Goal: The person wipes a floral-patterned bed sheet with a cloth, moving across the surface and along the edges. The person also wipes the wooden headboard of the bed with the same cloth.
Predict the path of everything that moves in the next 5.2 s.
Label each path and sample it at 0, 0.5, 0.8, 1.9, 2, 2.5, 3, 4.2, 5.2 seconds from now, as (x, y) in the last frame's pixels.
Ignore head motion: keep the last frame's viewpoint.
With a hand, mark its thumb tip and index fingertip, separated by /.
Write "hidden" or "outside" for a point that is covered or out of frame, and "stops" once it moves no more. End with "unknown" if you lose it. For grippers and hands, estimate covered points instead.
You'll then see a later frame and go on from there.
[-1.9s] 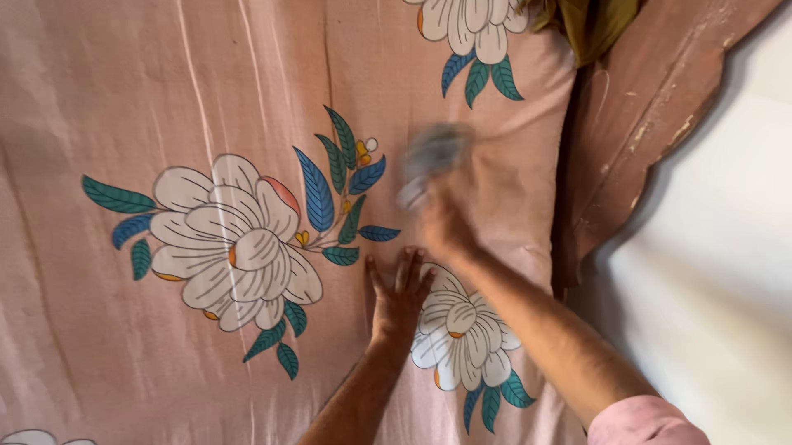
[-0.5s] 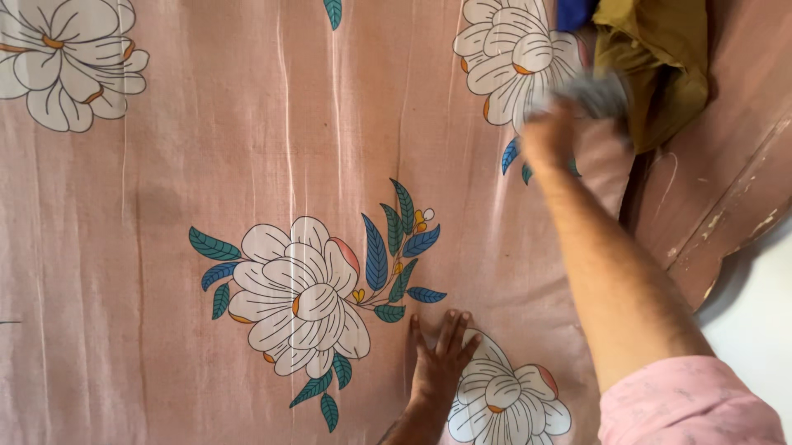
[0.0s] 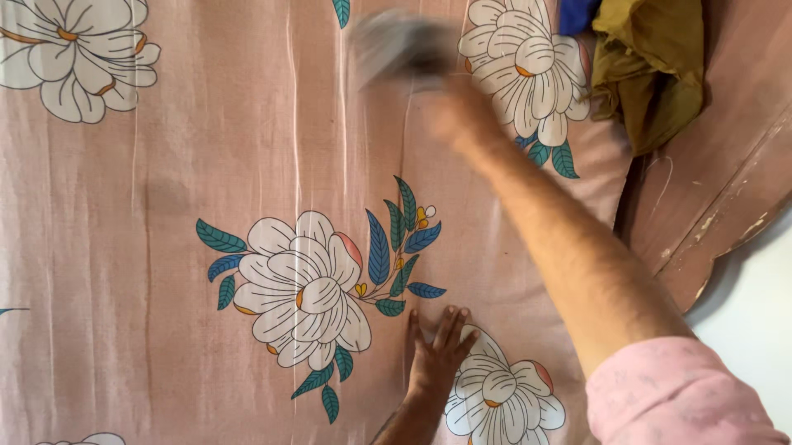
small grey cloth: (401, 47) (510, 158) (388, 255) (300, 177) (320, 195) (165, 346) (187, 332) (295, 206) (293, 229)
left hand: (445, 376)/(477, 331) (439, 375)/(476, 332) (445, 370)/(466, 330) (335, 221)/(317, 195) (337, 245)/(330, 229) (219, 387)/(196, 371) (241, 363)/(204, 346) (317, 280)/(305, 238) (297, 283)/(298, 254)
right hand: (410, 110)/(408, 107) (473, 191)/(480, 161) (422, 257)/(406, 248) (411, 239)/(417, 165) (415, 202)/(411, 154) (399, 237)/(408, 152) (399, 238)/(410, 150) (378, 235)/(403, 154) (384, 230)/(394, 157)

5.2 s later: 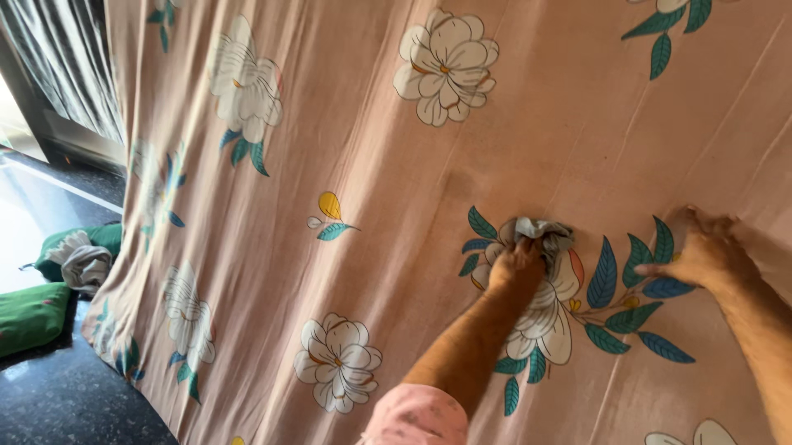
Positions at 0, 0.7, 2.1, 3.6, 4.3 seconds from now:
small grey cloth: (542, 237) (454, 174) (345, 313) (465, 320) (480, 366)
left hand: (526, 284)/(536, 260) (487, 213)/(463, 189) (342, 330)/(343, 311) (459, 356)/(456, 318) (473, 400)/(478, 368)
right hand: (638, 276)/(685, 204) (601, 292)/(616, 216) (595, 307)/(615, 223) (600, 312)/(623, 225) (477, 428)/(475, 374)

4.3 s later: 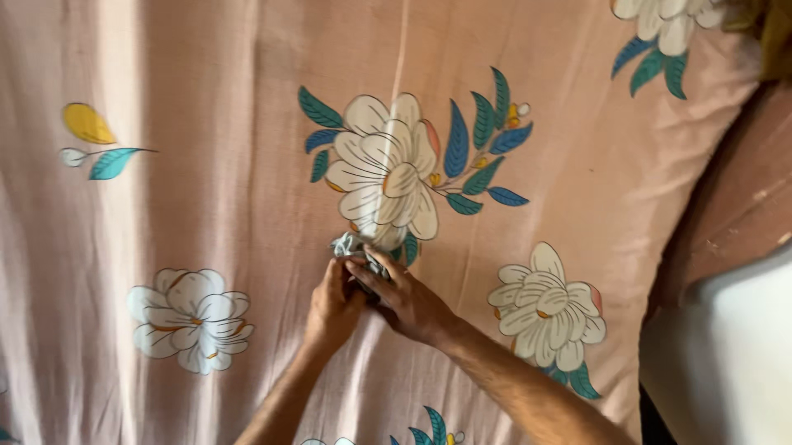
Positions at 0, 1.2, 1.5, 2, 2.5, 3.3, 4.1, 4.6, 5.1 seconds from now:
small grey cloth: (356, 255) (443, 247) (565, 255) (524, 321) (580, 383) (493, 246) (625, 228) (575, 236) (502, 209)
left hand: (359, 288)/(355, 257) (372, 316)/(376, 256) (378, 314)/(379, 254) (376, 315)/(381, 252) (377, 314)/(382, 253) (375, 316)/(381, 259) (372, 316)/(379, 260) (358, 309)/(370, 259) (352, 306)/(367, 262)
right hand: (370, 311)/(355, 264) (477, 293)/(468, 254) (598, 275)/(597, 257) (557, 361)/(530, 347) (603, 391)/(587, 387) (518, 268)/(503, 242) (636, 229)/(633, 203) (566, 249)/(567, 224) (480, 252)/(462, 227)

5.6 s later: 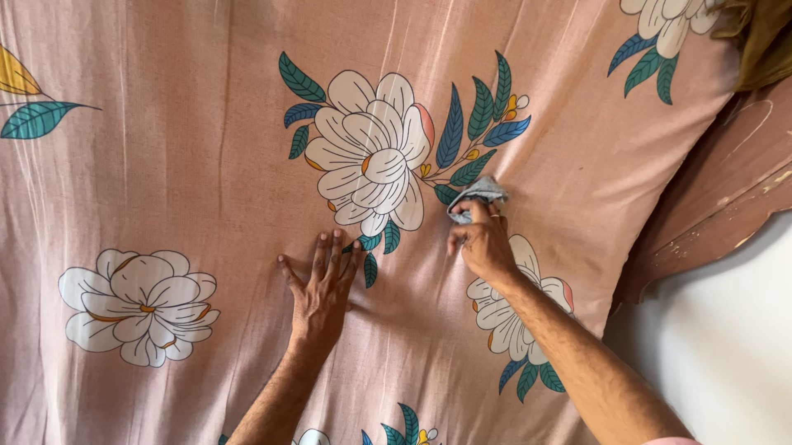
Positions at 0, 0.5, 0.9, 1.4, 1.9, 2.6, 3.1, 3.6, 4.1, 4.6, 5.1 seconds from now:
small grey cloth: (478, 198) (470, 219) (435, 245) (425, 226) (599, 191) (505, 120) (567, 81) (416, 110) (615, 177) (358, 211) (313, 246)
left hand: (333, 286)/(359, 244) (343, 295)/(359, 241) (343, 293)/(359, 241) (340, 292)/(358, 241) (335, 280)/(359, 239) (335, 297)/(350, 243) (314, 284)/(343, 237) (314, 285)/(340, 240) (310, 286)/(339, 242) (339, 264)/(323, 217) (267, 255)/(280, 242)
right hand: (464, 237)/(450, 237) (470, 236)/(473, 199) (441, 252)/(436, 231) (429, 245)/(414, 234) (608, 215)/(615, 202) (493, 149)/(489, 124) (564, 106)/(575, 90) (443, 112)/(419, 97) (587, 184)/(592, 182) (367, 236)/(379, 209) (316, 293)/(329, 252)

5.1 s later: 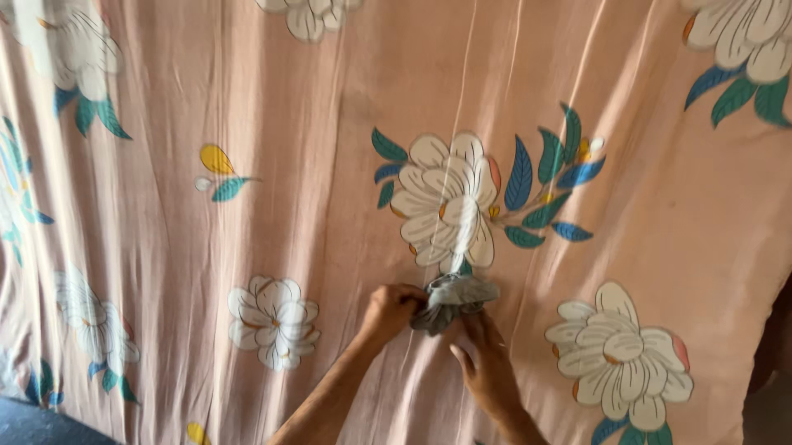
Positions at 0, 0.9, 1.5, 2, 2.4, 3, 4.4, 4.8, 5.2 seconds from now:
small grey cloth: (450, 300) (352, 256) (399, 268) (358, 263) (352, 267) (297, 265) (485, 328) (675, 353) (572, 336)
left hand: (412, 303)/(423, 294) (350, 273)/(340, 255) (388, 294)/(395, 267) (344, 285)/(347, 264) (352, 279)/(359, 269) (316, 286)/(315, 280) (481, 357)/(493, 337) (454, 366)/(478, 330) (457, 368)/(482, 329)
right hand: (451, 342)/(465, 305) (475, 360)/(477, 311) (473, 361)/(475, 313) (475, 362)/(476, 313) (478, 362)/(477, 312) (476, 360)/(477, 312) (497, 349)/(496, 314) (642, 345)/(678, 343) (578, 360)/(579, 328)

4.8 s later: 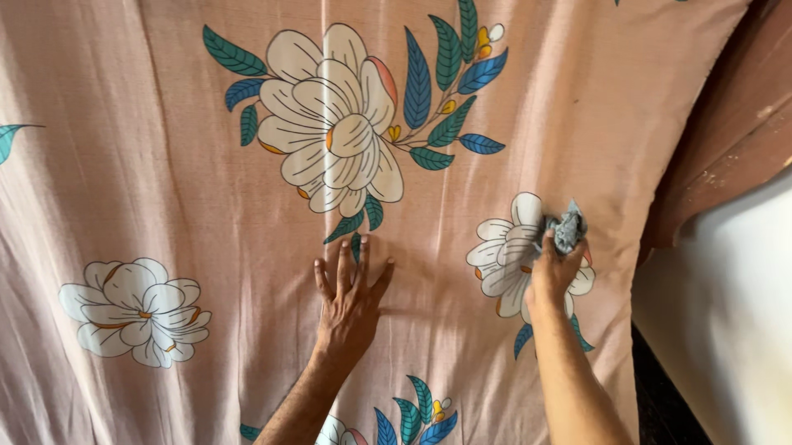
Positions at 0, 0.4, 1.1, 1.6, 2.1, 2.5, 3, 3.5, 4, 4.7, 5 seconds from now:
small grey cloth: (566, 231) (479, 240) (517, 240) (438, 246) (511, 32) outside outside outside outside hidden hidden
left hand: (372, 304)/(390, 260) (376, 305)/(393, 258) (360, 295)/(390, 258) (370, 301)/(381, 247) (335, 125)/(368, 62) outside outside outside outside unknown
right hand: (539, 231)/(568, 222) (488, 260)/(486, 230) (504, 253)/(526, 231) (445, 266)/(448, 242) (499, 56)/(517, 8) outside outside outside outside unknown

